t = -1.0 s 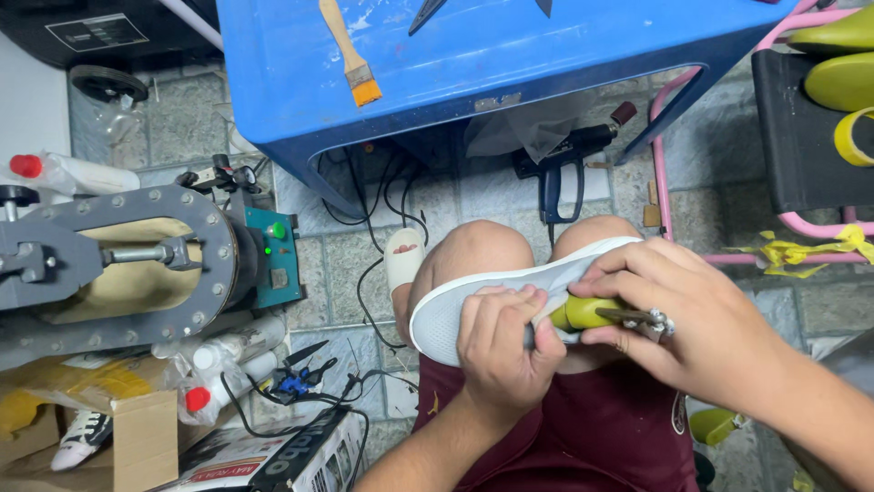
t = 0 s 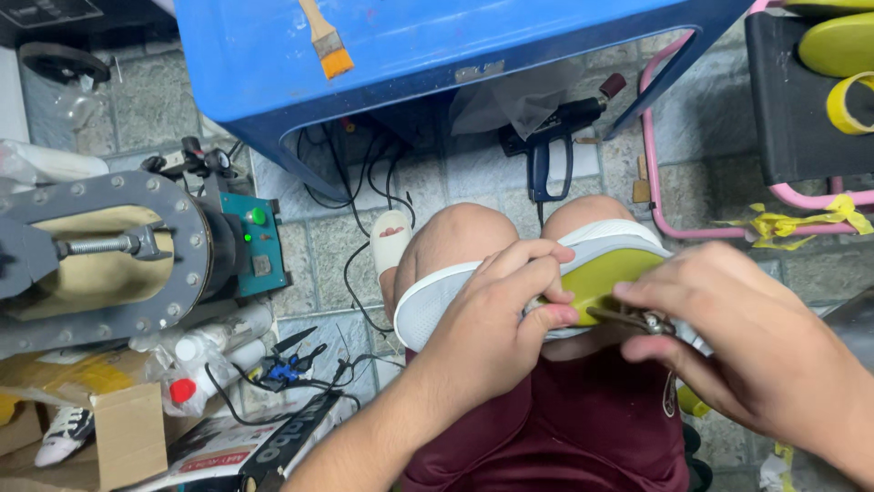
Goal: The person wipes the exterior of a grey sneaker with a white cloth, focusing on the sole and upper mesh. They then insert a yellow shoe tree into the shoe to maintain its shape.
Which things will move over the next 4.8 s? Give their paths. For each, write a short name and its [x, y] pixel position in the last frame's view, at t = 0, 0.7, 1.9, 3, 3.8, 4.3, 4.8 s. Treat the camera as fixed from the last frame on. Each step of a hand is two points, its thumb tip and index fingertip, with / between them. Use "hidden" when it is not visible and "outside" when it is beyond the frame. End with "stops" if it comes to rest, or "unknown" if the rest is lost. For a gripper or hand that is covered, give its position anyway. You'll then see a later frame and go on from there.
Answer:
grey sneaker with white sole: [546, 284] [534, 279] [512, 285] [582, 323] [553, 316] [330, 305] [315, 307]
yellow-green shoe tree: [608, 280] [613, 271] [606, 293] [549, 272] [482, 317] [290, 270] [297, 267]
left hand: [567, 311]/[559, 295] [564, 297]/[575, 276] [583, 321]/[577, 297] [544, 364]/[515, 249] [464, 360]/[463, 255] [433, 365]/[369, 359] [414, 397]/[354, 384]
right hand: [644, 357]/[635, 292] [646, 337]/[638, 306] [591, 311]/[618, 261] [753, 281]/[676, 201] [720, 320]/[612, 253] [422, 362]/[396, 325] [404, 357]/[369, 361]

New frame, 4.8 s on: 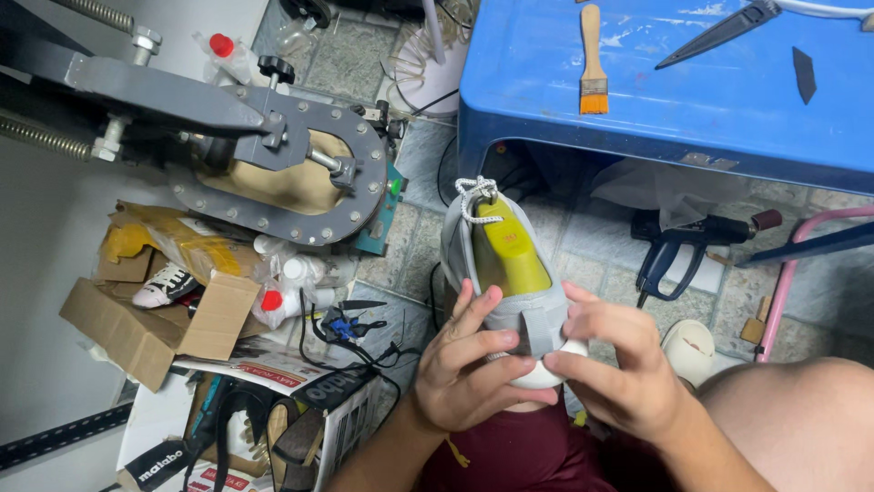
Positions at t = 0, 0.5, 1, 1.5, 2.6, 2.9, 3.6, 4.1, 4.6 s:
grey sneaker with white sole: [505, 287] [501, 290] [503, 285] [504, 273] [520, 291] [503, 278] [482, 295] [482, 294] [468, 304]
yellow-green shoe tree: [508, 249] [506, 254] [508, 249] [514, 234] [490, 262] [486, 318] [497, 355] [515, 361] [513, 371]
left hand: [549, 400]/[525, 365] [550, 395]/[514, 360] [547, 394]/[513, 364] [526, 357]/[511, 338] [492, 316]/[498, 206] [516, 372]/[465, 277] [519, 355]/[471, 318] [500, 342]/[482, 326] [483, 331]/[480, 330]
right hand: [557, 363]/[553, 353] [545, 358]/[556, 353] [541, 374]/[545, 350] [542, 347]/[547, 333] [564, 356]/[582, 307] [592, 349]/[583, 275] [580, 317]/[559, 277] [587, 318]/[555, 272] [587, 308]/[547, 277]

